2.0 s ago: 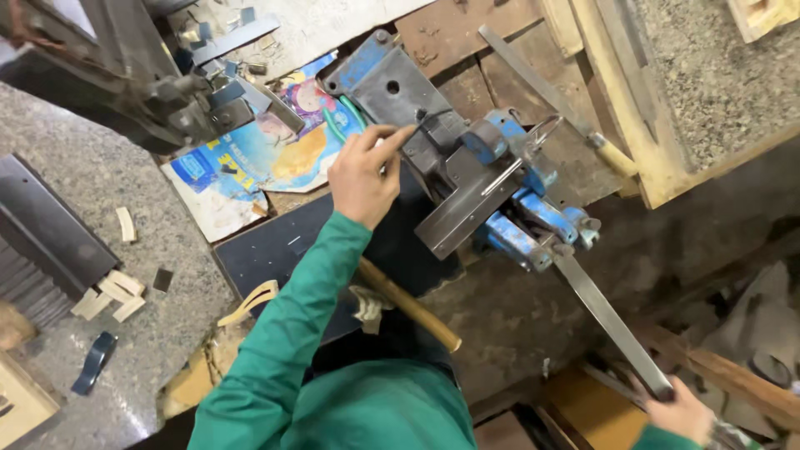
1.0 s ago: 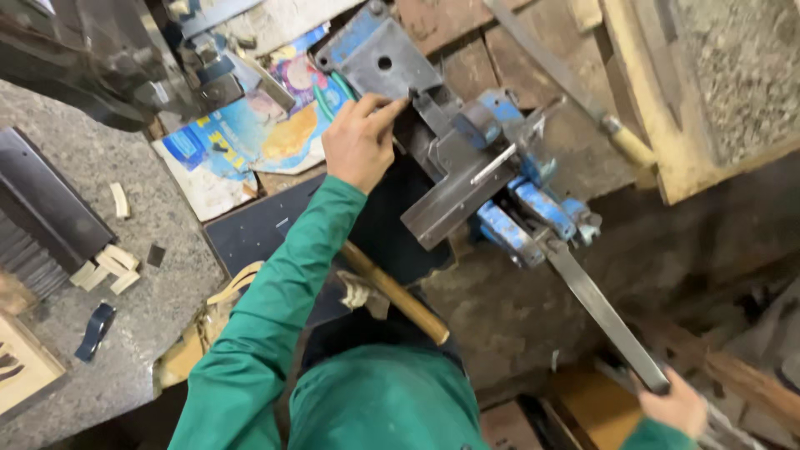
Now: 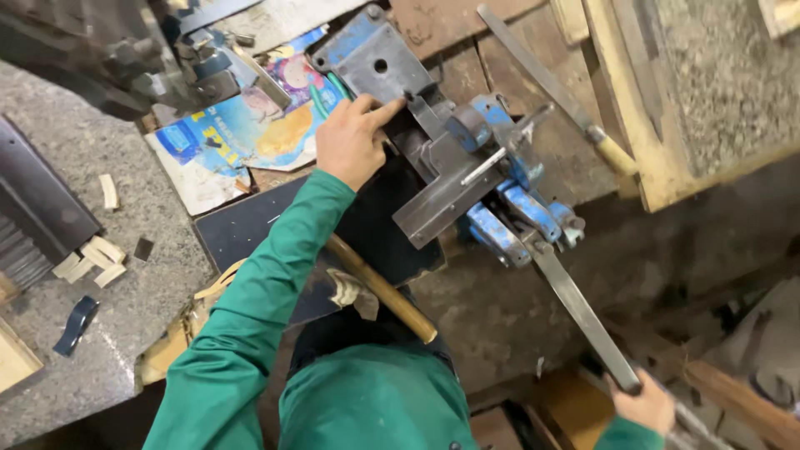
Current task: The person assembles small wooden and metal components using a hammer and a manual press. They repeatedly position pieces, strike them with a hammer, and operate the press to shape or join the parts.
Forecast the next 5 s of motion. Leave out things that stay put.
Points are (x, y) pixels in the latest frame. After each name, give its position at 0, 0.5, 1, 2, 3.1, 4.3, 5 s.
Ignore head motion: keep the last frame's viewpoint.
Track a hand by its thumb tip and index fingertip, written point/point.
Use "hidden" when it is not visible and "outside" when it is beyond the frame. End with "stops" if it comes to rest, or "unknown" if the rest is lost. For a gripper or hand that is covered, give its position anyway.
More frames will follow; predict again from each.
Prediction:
long steel press lever: (585, 318) (593, 321) (591, 321) (599, 291) stops
long dark steel strip: (421, 91) (416, 94) (414, 93) (224, 290) (184, 304) (175, 286) (176, 279)
curved slotted wooden template: (221, 281) (221, 281) (221, 281) (221, 281) (238, 257) (213, 303) (223, 314)
left hand: (378, 133)/(401, 102) (386, 122)/(403, 100) (398, 114)/(401, 104) (195, 313)/(193, 306) (230, 281)/(217, 265) (205, 334)/(211, 286) (201, 351)/(209, 299)
right hand: (604, 369)/(634, 364) (608, 361)/(630, 358) (604, 362)/(629, 355) (278, 270)/(260, 252) (263, 254)/(239, 239) (226, 332)/(217, 308) (231, 350)/(229, 336)

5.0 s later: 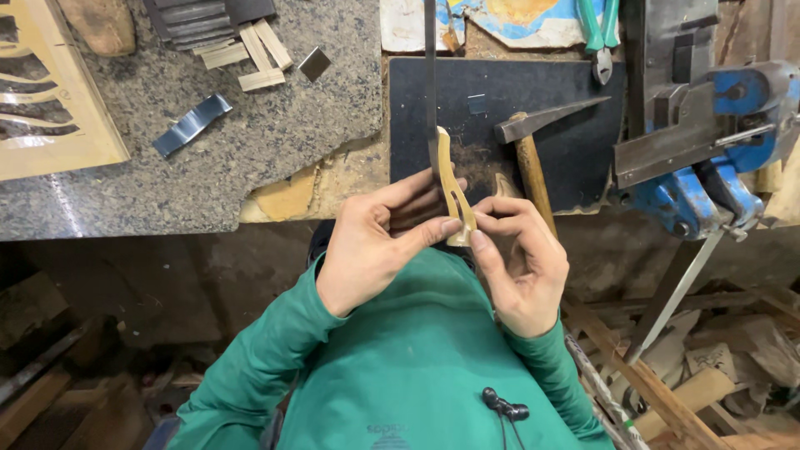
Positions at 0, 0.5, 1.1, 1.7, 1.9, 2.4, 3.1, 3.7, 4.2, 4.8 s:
long steel press lever: (672, 297) (672, 297) (672, 297) (622, 306) (607, 312) (595, 303) (595, 304) (602, 309) (649, 309) (698, 328)
long dark steel strip: (432, 125) (428, 128) (463, 94) outside (780, 39) (727, 42) (722, 38) (732, 46) outside (518, 82)
curved slotted wooden template: (452, 190) (452, 190) (461, 163) (451, 175) (451, 175) (451, 175) (451, 175) (451, 175) (451, 175) (488, 188)
left hand: (446, 226)/(446, 167) (446, 226)/(448, 168) (437, 181)/(434, 148) (672, 128)/(702, 95) (700, 74)/(726, 53) (669, 54)/(694, 45) (637, 53)/(696, 37) (619, 67)/(701, 44) (697, 103)/(793, 58) (515, 211)/(502, 166)
right hand: (472, 237)/(480, 222) (445, 238)/(481, 222) (464, 178)/(476, 172) (597, 337)/(619, 347) (606, 360)/(616, 368) (599, 352)/(612, 360) (598, 351)/(610, 358) (600, 350)/(607, 359) (633, 348)/(658, 346) (514, 254)/(530, 253)

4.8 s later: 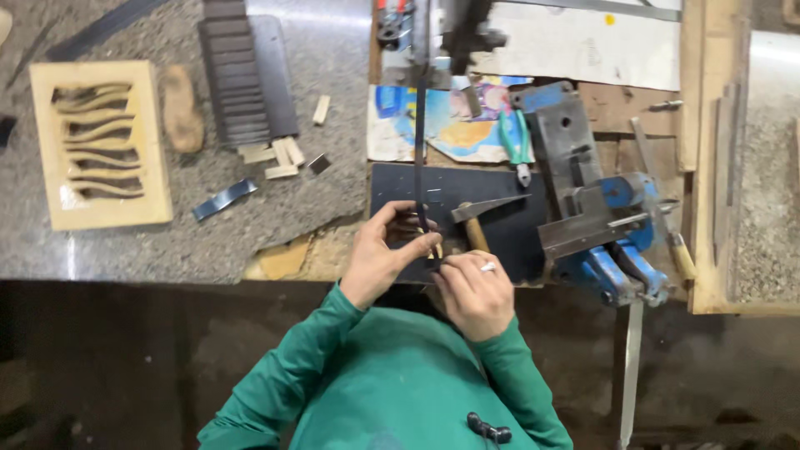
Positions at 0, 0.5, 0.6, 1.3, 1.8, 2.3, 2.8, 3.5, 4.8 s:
long dark steel strip: (420, 156) (336, 163) (337, 162) (359, 165) (368, 175) (376, 185) (395, 196) (414, 236) (409, 173)
curved slotted wooden template: (435, 247) (448, 225) (449, 219) (398, 237) (412, 247) (421, 262) (437, 231) (449, 217) (445, 215)
left hand: (432, 239)/(422, 211) (349, 215)/(352, 185) (350, 216)/(353, 185) (362, 225)/(364, 192) (375, 235)/(376, 200) (387, 247)/(398, 216) (389, 232)/(389, 221) (387, 249)/(389, 236) (386, 210)/(392, 196)
right hand: (435, 271)/(442, 265) (433, 230)/(443, 221) (426, 226)/(435, 215) (383, 244)/(383, 224) (380, 260)/(393, 226) (407, 265)/(418, 236) (430, 239)/(440, 225) (418, 239)/(418, 223) (451, 213)/(464, 192)

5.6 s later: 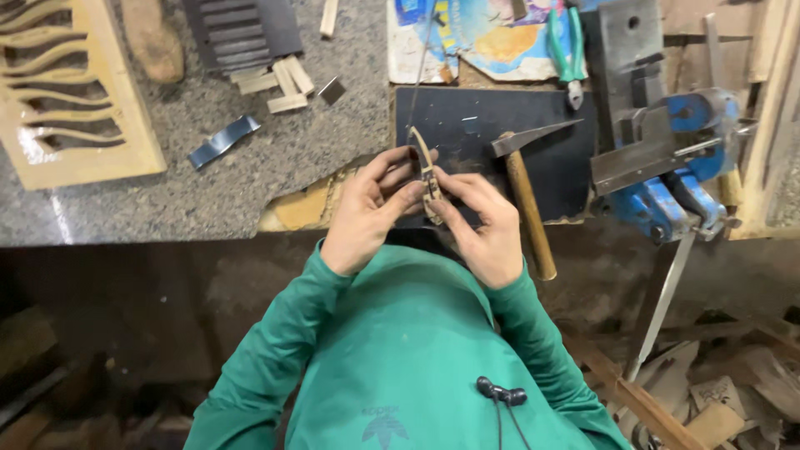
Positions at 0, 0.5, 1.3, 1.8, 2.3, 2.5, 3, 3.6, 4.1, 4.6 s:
long dark steel strip: (411, 115) (407, 115) (418, 123) (418, 130) (407, 135) (408, 135) (409, 135) (359, 108) (317, 153) (383, 180)
curved slotted wooden template: (428, 175) (425, 174) (432, 193) (435, 198) (429, 199) (433, 198) (437, 198) (385, 160) (312, 210) (346, 238)
left hand: (415, 187)/(415, 153) (412, 182)/(414, 144) (422, 194)/(417, 152) (410, 182)/(431, 155) (415, 187)/(429, 177) (416, 184)/(429, 174) (422, 184)/(438, 177) (386, 148)/(397, 138) (316, 193)/(320, 185) (361, 221)/(373, 217)
right hand: (430, 207)/(435, 171) (442, 207)/(439, 174) (428, 238)/(444, 190) (426, 234)/(451, 195) (427, 237)/(452, 201) (427, 238)/(456, 197) (437, 234)/(466, 203) (410, 205)/(399, 179) (460, 138)/(468, 120) (475, 124)/(482, 109)

